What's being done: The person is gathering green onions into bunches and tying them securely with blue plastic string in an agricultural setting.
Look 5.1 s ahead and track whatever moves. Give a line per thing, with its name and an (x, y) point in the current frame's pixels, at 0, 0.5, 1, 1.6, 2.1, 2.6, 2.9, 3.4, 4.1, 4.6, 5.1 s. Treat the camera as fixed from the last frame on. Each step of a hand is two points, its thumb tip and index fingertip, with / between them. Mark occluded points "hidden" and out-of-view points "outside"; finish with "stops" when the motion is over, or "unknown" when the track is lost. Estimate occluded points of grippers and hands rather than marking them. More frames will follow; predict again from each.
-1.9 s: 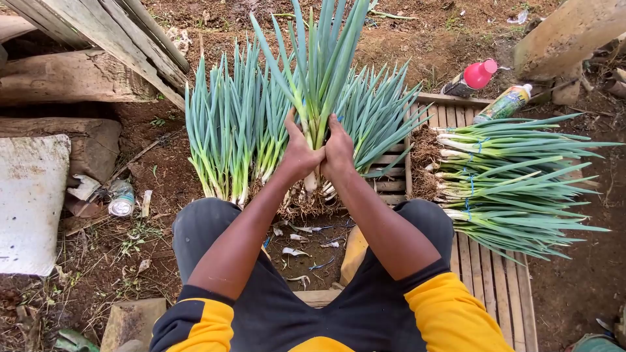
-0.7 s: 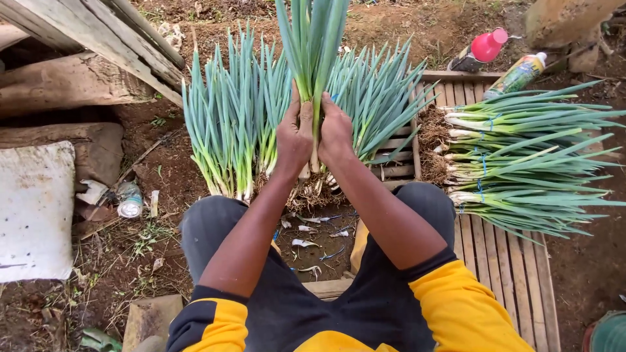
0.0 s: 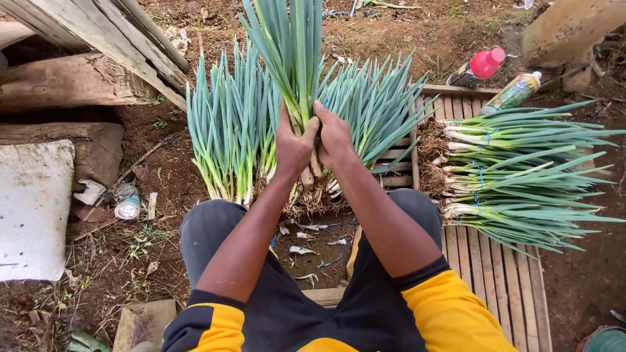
bunch of green onions: (300, 88) (303, 90) (283, 90) (289, 98) (285, 98) (297, 103) (301, 106) (311, 115) (302, 136) (307, 132) (309, 131)
blue plastic string: (338, 99) (342, 94) (347, 88) (344, 97) (350, 101) (355, 105) (344, 111) (329, 121) hidden hidden hidden
left hand: (319, 118)/(289, 93) (319, 133)/(304, 104) (309, 123)/(296, 106) (314, 131)/(313, 114) (310, 129)/(308, 109) (323, 132)/(316, 123) (316, 143)/(309, 139) (321, 149)/(311, 155) (301, 177)/(292, 169) (299, 159)/(300, 161) (300, 157)/(301, 151)
right hand: (315, 100)/(308, 102) (321, 106)/(315, 110) (352, 87)/(340, 102) (339, 101)/(335, 125) (356, 92)/(338, 102) (352, 102)/(331, 101) (339, 109)/(319, 110) (322, 121)/(305, 128) (297, 155)/(293, 167) (313, 146)/(307, 157) (304, 151)/(303, 163)

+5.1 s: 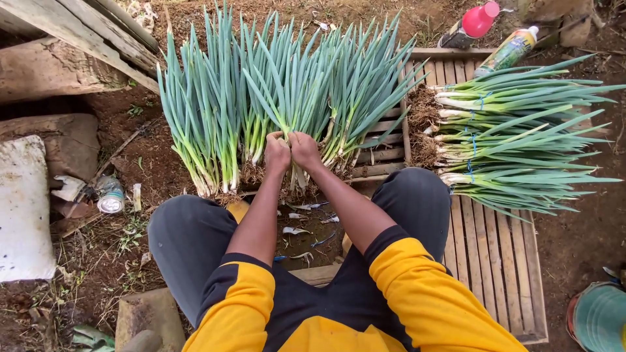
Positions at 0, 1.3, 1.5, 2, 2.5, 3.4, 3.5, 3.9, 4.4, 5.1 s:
bunch of green onions: (291, 112) (289, 120) (288, 118) (285, 126) (283, 132) (297, 125) (303, 123) (320, 112) (325, 105) (353, 92)
left hand: (283, 141)/(285, 135) (283, 139)/(288, 146) (289, 134)/(290, 147) (274, 133)/(285, 137) (267, 137)/(282, 144) (285, 134)/(292, 148) (292, 133)/(297, 143) (310, 131)/(313, 123) (283, 123)/(287, 116) (336, 158)/(312, 121)
right hand: (288, 134)/(289, 147) (294, 124)/(288, 138) (296, 121)/(290, 134) (299, 117)/(293, 130) (303, 120)/(295, 133) (281, 172)/(299, 151) (292, 162)/(298, 159) (305, 132)/(311, 137) (306, 123)/(310, 124) (312, 103)/(331, 106)

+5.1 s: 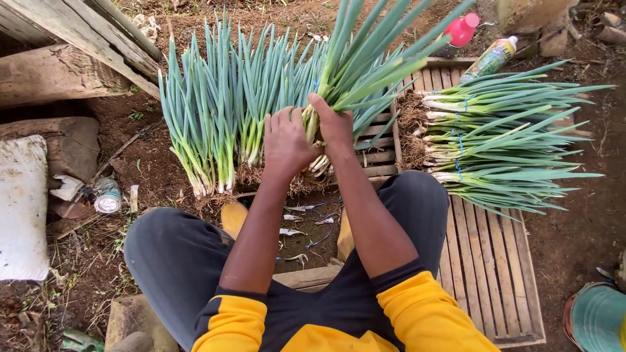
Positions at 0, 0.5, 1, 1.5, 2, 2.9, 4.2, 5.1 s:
bunch of green onions: (337, 86) (327, 87) (298, 102) (268, 102) (278, 90) (331, 85) (320, 86) (303, 87)
left hand: (323, 149)/(301, 115) (313, 149)/(308, 139) (312, 148)/(315, 145) (290, 136)/(270, 132) (301, 130)/(277, 117) (323, 165)/(307, 125) (321, 151)/(313, 131) (319, 139)/(311, 143)
right hand: (298, 95)/(318, 101) (301, 95)/(317, 109) (301, 118)/(305, 121) (334, 123)/(337, 99) (316, 115)/(300, 113) (305, 112)/(308, 115) (292, 105)/(300, 108) (285, 122)/(295, 113)

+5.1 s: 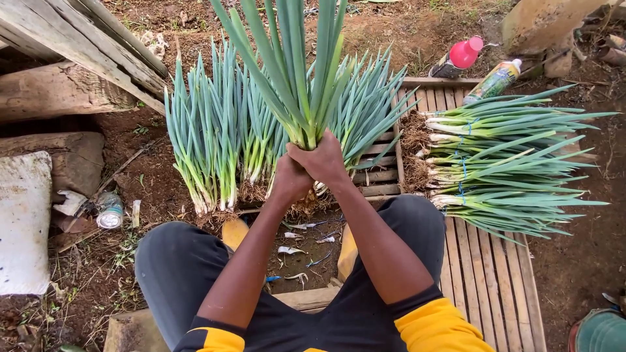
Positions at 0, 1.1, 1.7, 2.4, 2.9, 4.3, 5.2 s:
bunch of green onions: (306, 112) (291, 116) (285, 119) (288, 118) (302, 114) (299, 109) (301, 108)
blue plastic string: hidden hidden hidden (316, 133) (297, 141) (279, 146) (287, 129)
left hand: (321, 164)/(313, 168) (304, 155)/(302, 155) (312, 144)/(282, 145) (277, 126)/(296, 141) (324, 146)/(293, 137) (300, 138)/(308, 148) (303, 141)/(313, 140)
right hand: (288, 148)/(298, 138) (324, 132)/(325, 125) (322, 141)/(310, 114) (319, 135)/(316, 134) (307, 142)/(313, 131) (296, 146)/(290, 119) (312, 155)/(313, 104)

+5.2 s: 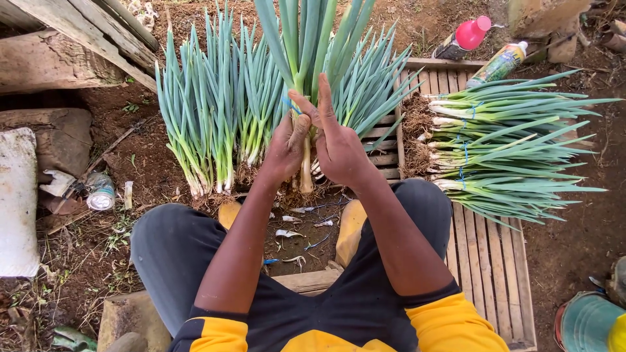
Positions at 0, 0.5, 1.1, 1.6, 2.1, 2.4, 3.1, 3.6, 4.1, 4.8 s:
bunch of green onions: (307, 83) (312, 89) (292, 81) (304, 82) (320, 96) (317, 95) (320, 95) (319, 88) (320, 94) (295, 98)
blue plastic string: (292, 106) (291, 123) (305, 121) (301, 124) (299, 130) (295, 127) (303, 126) (300, 124) (307, 113) (310, 121)
left hand: (308, 119)/(317, 119) (321, 123)/(313, 115) (292, 102)/(301, 115) (295, 103)/(312, 131) (315, 124)/(294, 115) (323, 121)/(306, 117) (319, 121)/(312, 142) (323, 129)/(300, 125) (318, 128)/(298, 127) (285, 112)/(307, 129)
right hand: (319, 134)/(323, 77) (322, 136)/(331, 76) (327, 124)/(337, 90) (323, 118)/(322, 114) (306, 118)/(307, 123) (309, 116)/(314, 110) (326, 125)/(356, 92) (309, 112)/(306, 106) (307, 113)/(307, 111) (301, 122)/(294, 122)

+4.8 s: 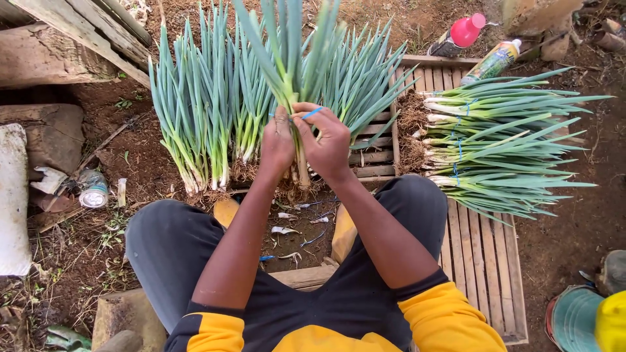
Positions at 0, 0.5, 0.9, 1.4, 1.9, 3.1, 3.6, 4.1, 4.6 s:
bunch of green onions: (291, 93) (285, 92) (284, 92) (281, 88) (282, 96) (271, 109) (273, 114) (278, 110) (284, 102)
blue plastic string: (306, 115) (292, 118) (293, 119) (288, 116) (286, 115) (274, 138) (274, 143) (277, 140) (285, 134)
left hand: (282, 107)/(303, 125) (267, 102)/(290, 121) (267, 104)/(288, 118) (264, 94)/(289, 108) (266, 93)/(287, 103) (284, 115)/(311, 117) (287, 114)/(302, 117) (285, 112)/(304, 116) (269, 104)/(288, 107)
right hand: (297, 117)/(291, 117) (298, 121)/(295, 118) (303, 117)/(300, 118) (303, 114)/(300, 113) (300, 118)/(299, 117) (285, 135)/(284, 131) (286, 137)/(286, 134) (291, 135)/(289, 131) (300, 126)/(299, 123)

